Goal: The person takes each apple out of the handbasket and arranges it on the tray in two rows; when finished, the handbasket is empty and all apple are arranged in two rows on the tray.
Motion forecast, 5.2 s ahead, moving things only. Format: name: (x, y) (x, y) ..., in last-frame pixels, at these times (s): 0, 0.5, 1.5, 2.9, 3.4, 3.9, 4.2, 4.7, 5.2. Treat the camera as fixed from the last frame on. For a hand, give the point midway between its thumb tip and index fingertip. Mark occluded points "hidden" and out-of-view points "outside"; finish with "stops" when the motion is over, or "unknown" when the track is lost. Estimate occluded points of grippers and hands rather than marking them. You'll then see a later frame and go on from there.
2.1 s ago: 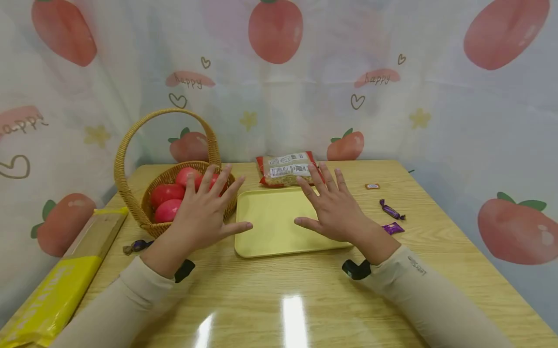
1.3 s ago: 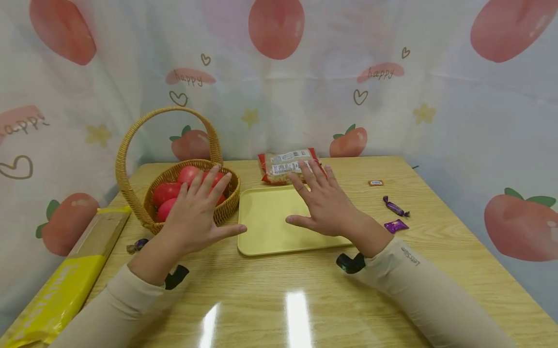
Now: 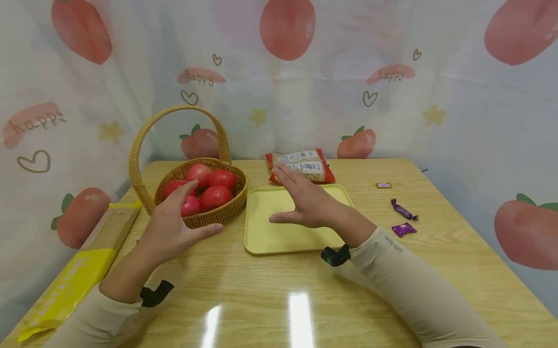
left hand: (211, 204) (199, 207) (170, 212) (144, 200) (150, 201) stops
right hand: (272, 193) (266, 193) (257, 187) (231, 192) (223, 188) (219, 192) (217, 194) (213, 196) (210, 200)

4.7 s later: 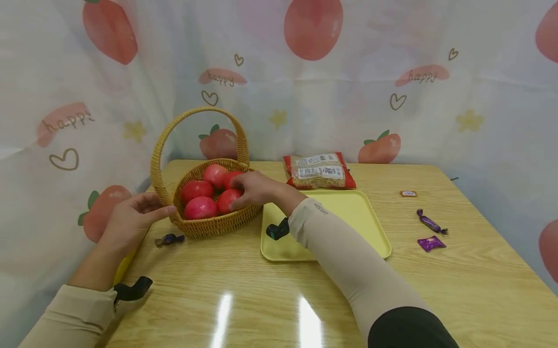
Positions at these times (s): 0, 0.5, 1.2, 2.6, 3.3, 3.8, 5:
red apple: (229, 201) (226, 203) (225, 202) (237, 182) (256, 176) (268, 177) (281, 190)
right hand: (230, 199) (227, 202) (224, 201) (235, 177) (256, 171) (269, 171) (282, 186)

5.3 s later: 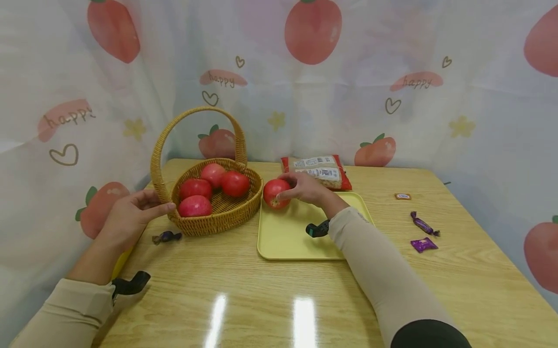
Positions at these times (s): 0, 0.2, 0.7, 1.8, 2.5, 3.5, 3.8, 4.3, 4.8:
red apple: (277, 194) (277, 194) (276, 195) (277, 197) (286, 202) (289, 220) stops
right hand: (278, 190) (277, 190) (277, 188) (280, 183) (278, 185) (274, 188) (272, 187) (266, 180) (254, 176)

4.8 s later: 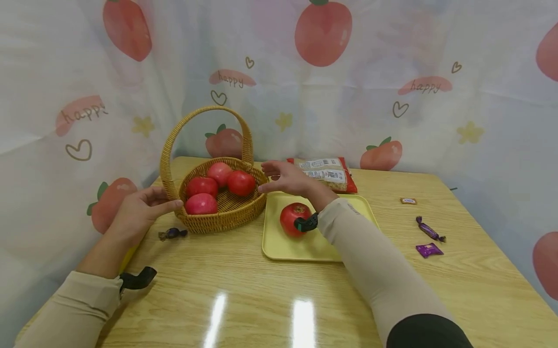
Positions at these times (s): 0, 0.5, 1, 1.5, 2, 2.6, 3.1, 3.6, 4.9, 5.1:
red apple: (242, 184) (242, 184) (242, 184) (242, 184) (239, 185) (239, 188) (241, 193) (240, 194) (246, 177) (250, 175)
right hand: (261, 176) (253, 173) (248, 174) (241, 175) (239, 174) (237, 176) (236, 185) (238, 194) (245, 176) (247, 174)

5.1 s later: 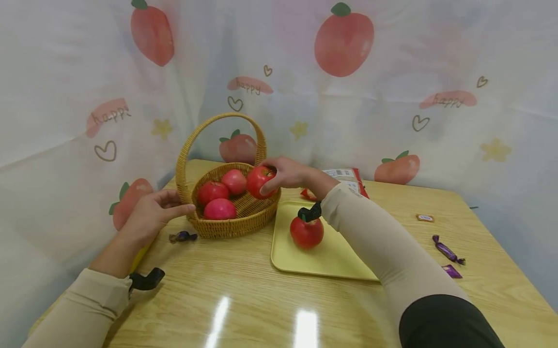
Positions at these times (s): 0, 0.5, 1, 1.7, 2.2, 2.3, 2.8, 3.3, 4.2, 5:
red apple: (262, 182) (277, 176) (295, 183) (318, 196) (333, 207) (335, 208) (338, 220) (340, 226) stops
right hand: (259, 181) (275, 173) (292, 180) (315, 191) (330, 202) (331, 204) (334, 215) (335, 221) (334, 208) (310, 191)

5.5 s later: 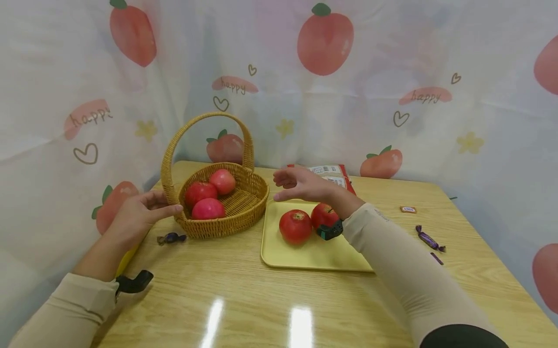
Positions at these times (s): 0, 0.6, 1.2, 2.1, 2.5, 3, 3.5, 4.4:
right hand: (275, 186) (255, 179) (240, 171) (229, 167) (227, 166) (226, 168) (224, 173) (223, 180)

